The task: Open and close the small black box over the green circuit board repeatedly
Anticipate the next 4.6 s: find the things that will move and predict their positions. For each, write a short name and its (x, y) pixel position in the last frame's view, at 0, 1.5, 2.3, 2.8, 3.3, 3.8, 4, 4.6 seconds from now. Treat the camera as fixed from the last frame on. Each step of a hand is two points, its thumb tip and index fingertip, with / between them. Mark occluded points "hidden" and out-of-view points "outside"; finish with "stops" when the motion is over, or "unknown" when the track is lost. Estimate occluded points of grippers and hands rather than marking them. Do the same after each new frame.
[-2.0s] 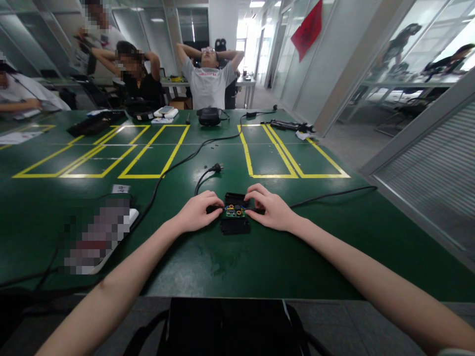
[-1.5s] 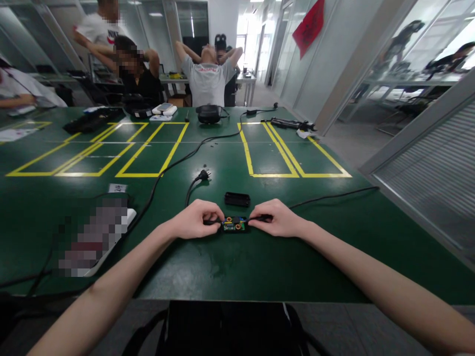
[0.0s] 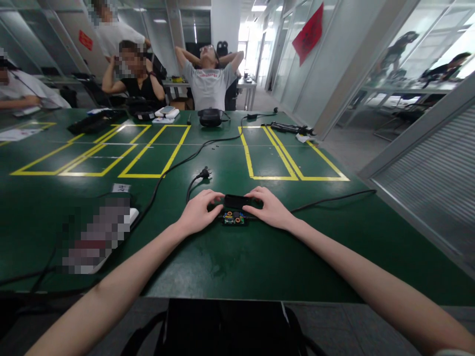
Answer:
green circuit board with black power cord: (234, 218) (237, 220) (237, 222) (242, 222) (238, 219) (243, 220) (251, 199) (314, 166)
black plastic box lid: (235, 202) (237, 216) (237, 218) (245, 218) (238, 215) (243, 217) (251, 196) (313, 163)
black plastic box base: (234, 223) (237, 224) (236, 224) (245, 226) (238, 222) (242, 224) (251, 202) (312, 168)
left hand: (221, 207)/(225, 201) (234, 221)/(226, 218) (244, 227)/(228, 223) (246, 228)/(244, 212) (241, 226)/(241, 202) (239, 226)/(242, 210) (237, 219)/(244, 197) (237, 224)/(240, 220)
right hand: (244, 207)/(243, 200) (242, 226)/(239, 218) (238, 219)/(244, 223) (242, 202)/(252, 222) (244, 223)/(242, 216) (241, 226)/(249, 221) (251, 198)/(259, 201) (310, 167)/(318, 171)

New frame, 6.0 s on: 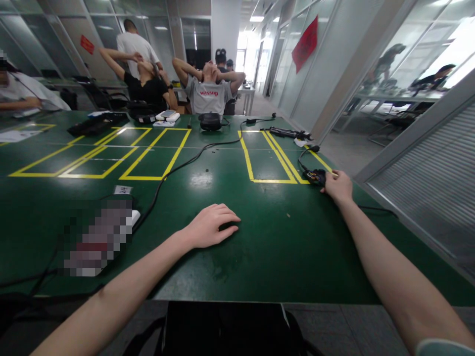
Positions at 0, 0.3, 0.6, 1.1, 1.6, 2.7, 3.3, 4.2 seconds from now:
green circuit board with black power cord: (315, 177) (317, 176) (320, 176) (306, 178) (240, 225) (239, 221) (237, 216) (242, 222)
black plastic box lid: (320, 175) hidden hidden hidden (237, 217) (238, 205) stops
black plastic box base: (307, 177) (308, 177) (311, 179) (298, 180) (246, 240) (243, 234) stops
left hand: (237, 228)/(240, 225) (238, 228)/(240, 225) (237, 228)/(240, 226) (237, 227)/(239, 225) (237, 233)/(235, 220) (233, 228)/(236, 219) (232, 221)/(225, 219) (227, 219)/(228, 222)
right hand: (322, 172)/(325, 171) (309, 178)/(316, 177) (315, 174)/(320, 174) (299, 182)/(304, 177) (242, 235)/(232, 222) (244, 217)/(244, 215) (243, 228)/(240, 213) (256, 220)/(261, 222)

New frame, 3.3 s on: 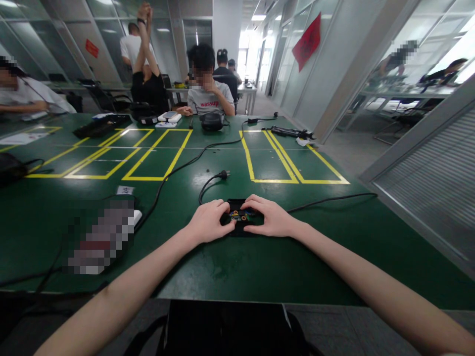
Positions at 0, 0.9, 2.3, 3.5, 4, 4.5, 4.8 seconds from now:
black plastic box lid: (237, 204) (237, 204) (237, 204) (240, 218) (241, 217) (240, 221) (239, 217)
left hand: (233, 221)/(226, 219) (228, 219)/(229, 222) (226, 213)/(226, 218) (229, 213)/(228, 211) (236, 225)/(233, 218) (241, 229)/(224, 226) (240, 224)/(231, 222)
right hand: (244, 228)/(241, 214) (257, 221)/(262, 223) (249, 210)/(255, 208) (250, 217)/(248, 214) (248, 225)/(245, 218) (245, 232)/(246, 225) (242, 222)/(241, 221)

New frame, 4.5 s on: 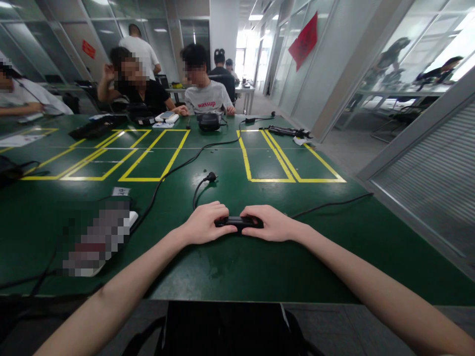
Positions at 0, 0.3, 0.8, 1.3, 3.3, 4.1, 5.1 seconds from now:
green circuit board with black power cord: (237, 223) (235, 220) (241, 222) (239, 217) (320, 169) (317, 176) (312, 178)
black plastic box lid: (237, 221) (235, 217) (244, 219) (239, 214) (319, 167) (323, 171) (275, 184)
black plastic box base: (237, 227) (236, 223) (243, 227) (239, 222) (318, 172) (312, 178) (301, 178)
left hand: (237, 228)/(221, 226) (237, 224)/(228, 222) (242, 230)/(245, 213) (240, 223)/(239, 210) (234, 225)/(239, 224) stops
right hand: (241, 232)/(242, 225) (238, 222)/(238, 221) (242, 205)/(253, 225) (241, 222)/(243, 215) (315, 171)/(321, 173) (329, 171)/(327, 173) (302, 180)/(307, 178)

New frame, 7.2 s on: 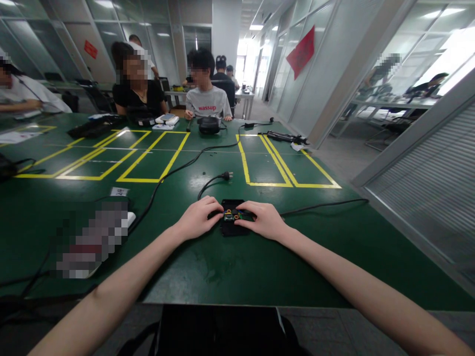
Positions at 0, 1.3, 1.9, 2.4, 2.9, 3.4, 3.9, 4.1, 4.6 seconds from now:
green circuit board with black power cord: (233, 215) (233, 218) (232, 219) (232, 219) (232, 219) (232, 219) (232, 219) (234, 218) (234, 225)
black plastic box lid: (233, 204) (233, 204) (233, 204) (232, 205) (232, 205) (232, 209) (232, 216) (234, 215) (234, 222)
left hand: (221, 215)/(223, 215) (219, 217)/(222, 219) (217, 206)/(220, 206) (219, 205)/(219, 207) (219, 205)/(220, 206) (218, 207)/(219, 210) (225, 214)/(224, 212) (229, 218)/(226, 216) (240, 234)/(222, 229)
right hand: (235, 220)/(235, 212) (248, 219)/(246, 220) (245, 205)/(244, 202) (241, 207)/(241, 201) (242, 206)/(240, 200) (242, 210)/(240, 208) (240, 218)/(238, 215) (239, 222)/(238, 218) (239, 228)/(241, 226)

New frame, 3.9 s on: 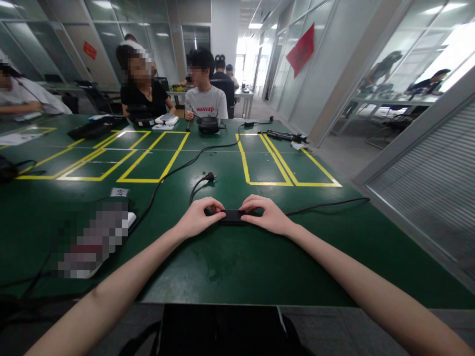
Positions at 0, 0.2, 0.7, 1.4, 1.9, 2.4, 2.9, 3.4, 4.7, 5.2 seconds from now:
green circuit board with black power cord: (232, 219) (234, 218) (234, 224) (239, 223) (239, 223) (239, 220) (252, 191) (317, 166) (312, 180) (315, 178)
black plastic box lid: (232, 216) (234, 215) (234, 221) (240, 220) (239, 220) (238, 218) (251, 189) (316, 164) (319, 178) hidden
black plastic box base: (232, 223) (234, 223) (234, 227) (240, 228) (238, 228) (236, 224) (249, 195) (314, 169) (305, 179) (305, 179)
left hand: (225, 214)/(224, 212) (229, 217)/(226, 215) (240, 234)/(222, 228) (234, 226)/(239, 212) (233, 229)/(231, 220) (236, 225)/(232, 215) (232, 219)/(239, 195) (232, 225)/(233, 224) stops
right hand: (240, 217)/(238, 214) (239, 221)/(238, 217) (239, 228)/(241, 225) (238, 207)/(248, 225) (236, 230)/(235, 217) (242, 229)/(238, 215) (256, 192)/(264, 193) (311, 168)/(318, 171) (318, 171)/(316, 175) (307, 181)/(312, 178)

